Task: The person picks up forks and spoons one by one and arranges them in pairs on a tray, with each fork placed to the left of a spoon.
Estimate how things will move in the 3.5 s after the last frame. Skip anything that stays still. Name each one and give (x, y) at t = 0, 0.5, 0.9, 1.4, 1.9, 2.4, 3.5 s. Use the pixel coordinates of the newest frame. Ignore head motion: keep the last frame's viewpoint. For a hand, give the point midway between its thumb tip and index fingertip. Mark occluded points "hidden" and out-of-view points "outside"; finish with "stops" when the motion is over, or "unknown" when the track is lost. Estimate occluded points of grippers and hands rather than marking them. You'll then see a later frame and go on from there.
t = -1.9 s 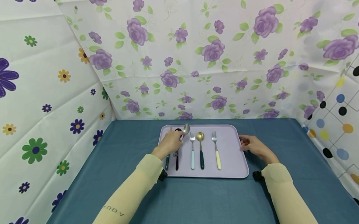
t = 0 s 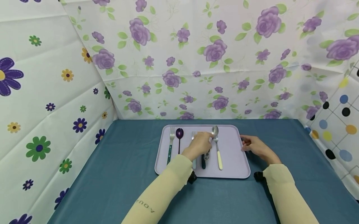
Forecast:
silver spoon with ornate handle: (211, 141) (218, 142) (226, 146) (228, 149) stops
left hand: (209, 139) (216, 141) (222, 149) (224, 149) (225, 148) (225, 147) (223, 145)

